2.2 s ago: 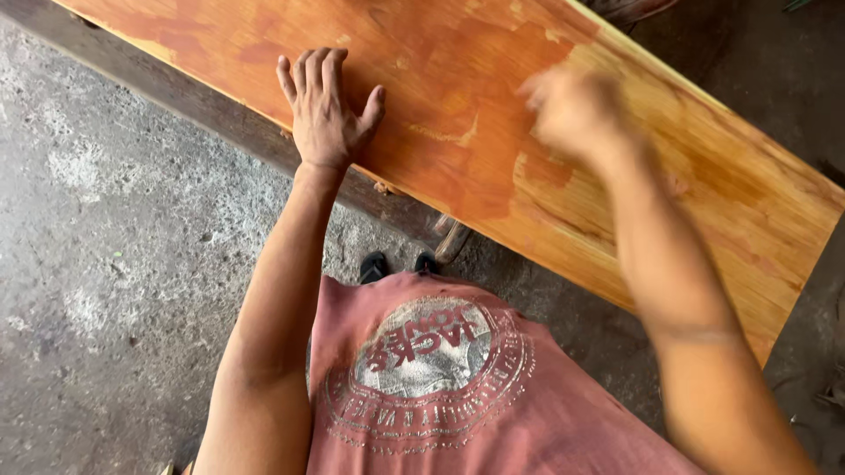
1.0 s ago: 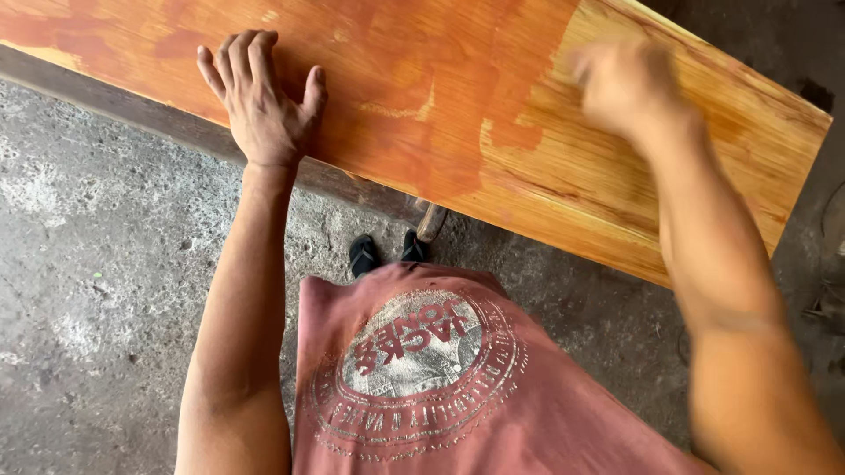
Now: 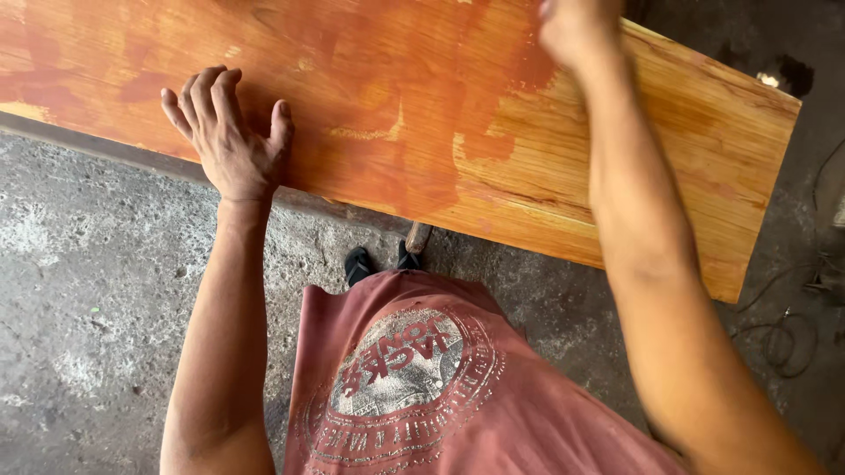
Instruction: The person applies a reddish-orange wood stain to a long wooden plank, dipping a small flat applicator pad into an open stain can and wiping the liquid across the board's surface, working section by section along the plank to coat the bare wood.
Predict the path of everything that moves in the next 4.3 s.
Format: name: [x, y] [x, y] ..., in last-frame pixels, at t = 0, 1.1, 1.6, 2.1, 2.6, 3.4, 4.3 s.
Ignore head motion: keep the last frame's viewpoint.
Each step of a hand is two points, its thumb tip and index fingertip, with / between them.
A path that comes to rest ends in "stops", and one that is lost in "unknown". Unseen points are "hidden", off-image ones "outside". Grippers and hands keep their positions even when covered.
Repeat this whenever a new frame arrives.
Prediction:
flat dark metal scraper: hidden outside [529, 149] [514, 188] [487, 198] [586, 166] [513, 235]
left hand: [282, 102]/[233, 73] [284, 98]/[235, 69] [280, 95]/[234, 64] [283, 95]/[235, 62] [287, 86]/[237, 58] [282, 79]/[234, 56] [277, 85]/[236, 59]
right hand: [556, 4]/[546, 5] outside [552, 150]/[522, 140] [540, 186]/[510, 177] [519, 203]/[491, 192] [589, 170]/[592, 151] [539, 238]/[522, 231]

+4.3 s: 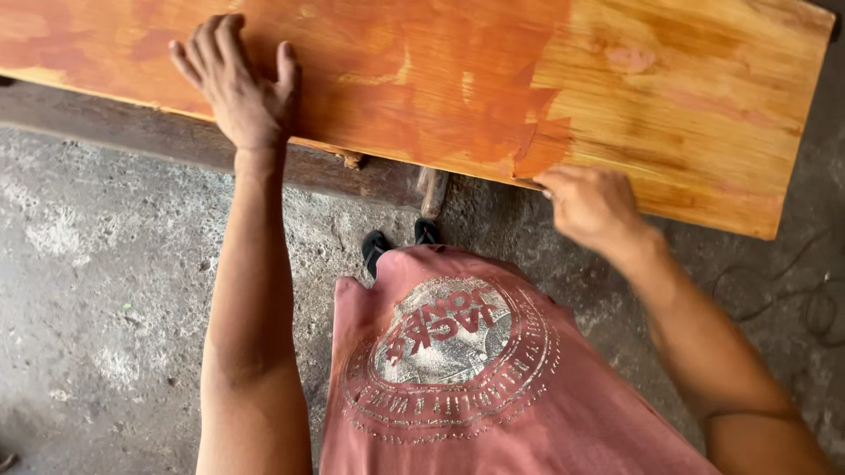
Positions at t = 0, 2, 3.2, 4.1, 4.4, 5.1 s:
flat dark metal scraper: [532, 183] hidden hidden hidden [522, 166] [497, 179]
right hand: [560, 183]/[541, 178] [415, 66]/[405, 77] [547, 149]/[544, 147] [624, 181]/[615, 168] [546, 186]/[541, 173] [495, 181]/[506, 176]

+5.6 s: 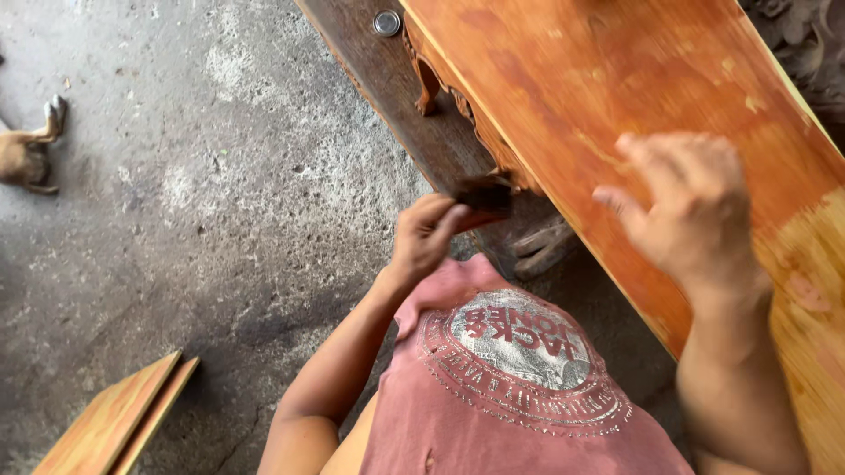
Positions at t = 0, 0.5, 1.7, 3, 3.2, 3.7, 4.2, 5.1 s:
flat dark metal scraper: [483, 201] [413, 89] [454, 43] [544, 43] [553, 49] [550, 54] [490, 32] [638, 340]
long narrow metal blade: hidden outside [654, 11] [690, 82] [635, 80] [589, 87] [592, 64] [582, 68]
left hand: [466, 213]/[460, 213] [391, 94]/[399, 99] [425, 52]/[435, 53] [520, 58]/[529, 56] [523, 61]/[536, 61] [514, 63]/[523, 64] [453, 45]/[459, 50] [610, 332]/[625, 324]

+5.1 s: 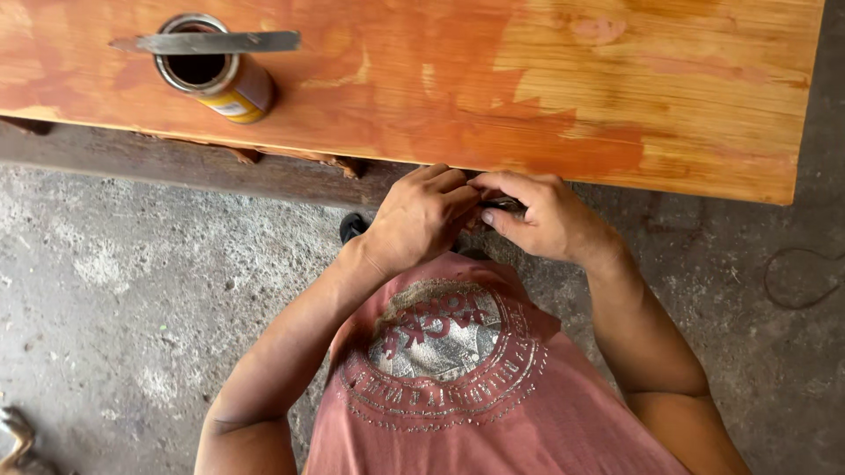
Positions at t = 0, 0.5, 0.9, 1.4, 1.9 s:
flat dark metal scraper: [498, 205] [515, 216] [613, 47] [554, 2] outside
left hand: [471, 219]/[473, 202] [468, 181]/[460, 165] [381, 92]/[343, 57] [382, 92]/[342, 63] [382, 99]/[342, 70]
right hand: [488, 217]/[476, 184] [527, 212]/[506, 196] [623, 38]/[629, 15] [553, 23]/[549, 0] outside

